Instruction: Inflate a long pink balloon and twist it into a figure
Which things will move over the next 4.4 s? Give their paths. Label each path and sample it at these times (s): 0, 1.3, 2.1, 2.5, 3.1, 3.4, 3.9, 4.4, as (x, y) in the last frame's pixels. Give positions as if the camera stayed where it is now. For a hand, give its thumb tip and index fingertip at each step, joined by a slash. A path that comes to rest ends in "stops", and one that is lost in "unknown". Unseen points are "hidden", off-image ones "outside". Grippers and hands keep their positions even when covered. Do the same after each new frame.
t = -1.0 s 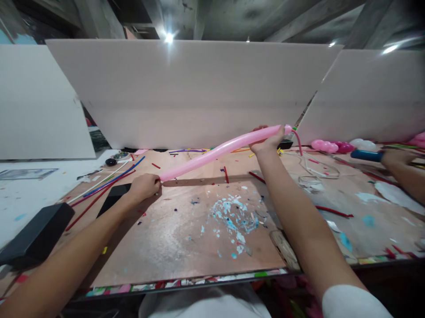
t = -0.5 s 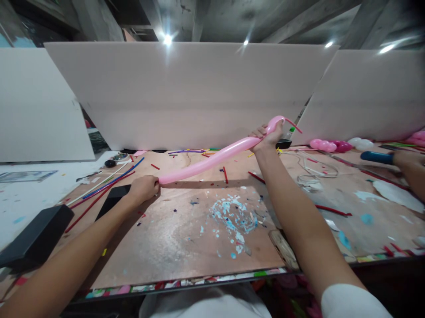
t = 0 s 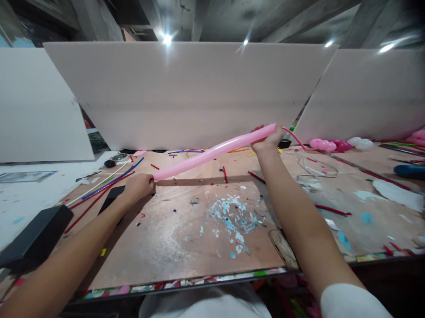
long pink balloon: (216, 152) (209, 148) (210, 143) (215, 107) (188, 122) (179, 124) (179, 130) (178, 133)
left hand: (153, 180)/(152, 184) (154, 182)/(153, 185) (162, 184)/(160, 186) (184, 192)/(186, 198) (190, 201)/(187, 210) stops
right hand: (283, 121)/(269, 126) (261, 116)/(254, 119) (227, 123)/(224, 129) (190, 149)/(187, 153) (178, 166)/(181, 172) (175, 172)/(181, 179) (176, 173)/(184, 181) (177, 175)/(184, 182)

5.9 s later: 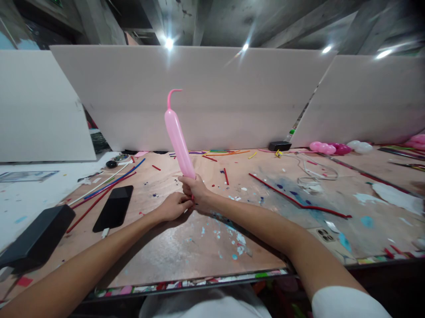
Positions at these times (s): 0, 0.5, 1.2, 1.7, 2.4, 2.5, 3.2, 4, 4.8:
long pink balloon: (179, 144) (178, 157) (133, 193) (136, 192) (124, 203) (123, 203) (178, 183) (134, 199) (133, 200)
left hand: (193, 203)/(191, 211) (182, 188)/(181, 186) (184, 193)/(180, 189) (179, 185)/(177, 183) (179, 190)/(176, 193) (178, 192)/(175, 195) (177, 189)/(179, 174) (181, 188)/(181, 179) (178, 187)/(180, 182)
right hand: (178, 179)/(188, 182) (181, 185)/(186, 185) (183, 189)/(183, 193) (178, 184)/(183, 193) (182, 185)/(190, 191) (180, 186)/(188, 193) (185, 172)/(193, 180) (180, 177)/(188, 184) (180, 182)/(183, 186)

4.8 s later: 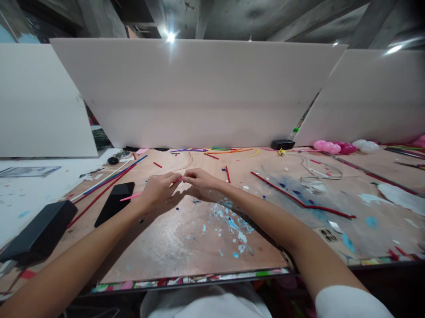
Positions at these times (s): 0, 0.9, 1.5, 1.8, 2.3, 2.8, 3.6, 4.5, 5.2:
long pink balloon: (135, 196) (177, 181) (172, 174) (178, 166) (209, 170) (204, 191) (203, 174) (195, 167) (185, 187)
red hand pump with black nozzle: hidden hidden hidden hidden hidden hidden (244, 182) (217, 216) (235, 120)
left hand: (179, 185)/(181, 180) (203, 158)/(205, 151) (205, 142)/(200, 146) (193, 137)/(193, 131) (200, 153)/(201, 153) (206, 154)/(206, 152) (194, 148)/(192, 147) (181, 140)/(185, 138) (225, 147)/(214, 159)
right hand: (182, 179)/(185, 183) (200, 155)/(201, 159) (204, 141)/(207, 146) (190, 124)/(191, 131) (215, 137)/(221, 139) (200, 149)/(211, 152) (221, 156)/(222, 145) (207, 226)/(200, 211) (244, 91)/(233, 110)

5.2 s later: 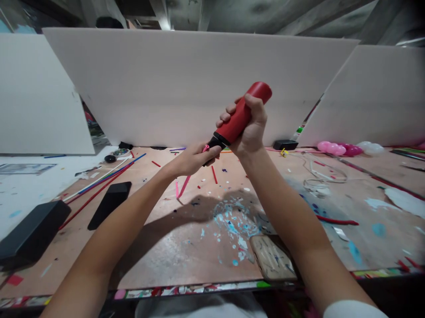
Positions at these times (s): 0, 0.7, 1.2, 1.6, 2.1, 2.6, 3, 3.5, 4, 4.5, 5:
long pink balloon: (182, 190) (184, 191) (186, 190) (186, 197) (198, 193) (201, 193) (199, 196) (198, 195) (204, 192) (203, 196) (203, 191)
red hand pump with black nozzle: (238, 119) (276, 116) (238, 111) (308, 97) (308, 91) (327, 83) (323, 81) (319, 82) (327, 81) (298, 92) (279, 105)
left hand: (226, 148)/(214, 160) (218, 158)/(209, 163) (222, 151)/(213, 160) (218, 170)/(206, 164) (210, 162)/(217, 154) (222, 159)/(220, 164) (221, 159)/(220, 158) (223, 160)/(216, 151) (220, 155)/(217, 158) (218, 156)/(220, 159) (214, 151)/(214, 153)
right hand: (249, 86)/(235, 107) (292, 84)/(285, 100) (233, 101)/(226, 116) (323, 74)/(308, 92) (318, 71)/(291, 91) (326, 66)/(294, 87) (318, 68)/(285, 89) (324, 64)/(285, 90) (330, 64)/(292, 88) (308, 69)/(281, 93) (293, 79)/(271, 103)

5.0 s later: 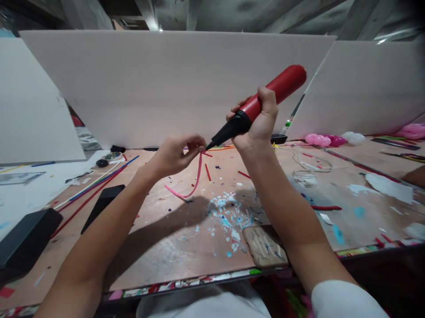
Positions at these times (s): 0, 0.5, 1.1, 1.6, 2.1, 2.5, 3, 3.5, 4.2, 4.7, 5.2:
long pink balloon: (195, 188) (186, 180) (185, 172) (182, 165) (189, 170) (185, 177) (190, 182) (193, 167) (184, 177) (139, 183) (149, 175)
red hand pump with black nozzle: (261, 102) (275, 64) (292, 118) (277, 173) (285, 165) (288, 91) (283, 64) (223, 130) (193, 163) (165, 150) (165, 164)
left hand: (202, 148)/(204, 150) (202, 138)/(197, 136) (191, 128)/(184, 124) (189, 123)/(185, 125) (192, 126)/(187, 130) (194, 140)/(197, 136) (203, 144)/(202, 145) (195, 132)/(195, 142) (162, 123)/(164, 125) (132, 105)/(139, 110) (140, 116)/(142, 123)
right hand: (270, 77)/(253, 100) (232, 96)/(224, 91) (196, 120)/(190, 126) (191, 131)/(186, 127) (192, 130)/(184, 127) (202, 117)/(198, 131) (202, 115)/(201, 129) unknown

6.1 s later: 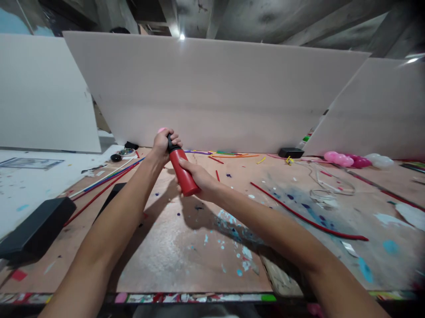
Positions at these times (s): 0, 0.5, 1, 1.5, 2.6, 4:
long pink balloon: (162, 132) (154, 140) (162, 123) (149, 165) (182, 127) (182, 177)
red hand pump with black nozzle: (181, 168) (181, 177) (186, 163) (278, 136) hidden hidden
left hand: (174, 128)/(170, 130) (169, 137)/(162, 139) (167, 122)/(170, 126) (135, 120)/(137, 119) (190, 129)/(197, 131) (204, 140)/(207, 144)
right hand: (178, 155)/(174, 167) (177, 166)/(173, 179) (183, 161)/(183, 167) (280, 143)/(277, 148) (260, 150)/(261, 148) (244, 177)/(248, 167)

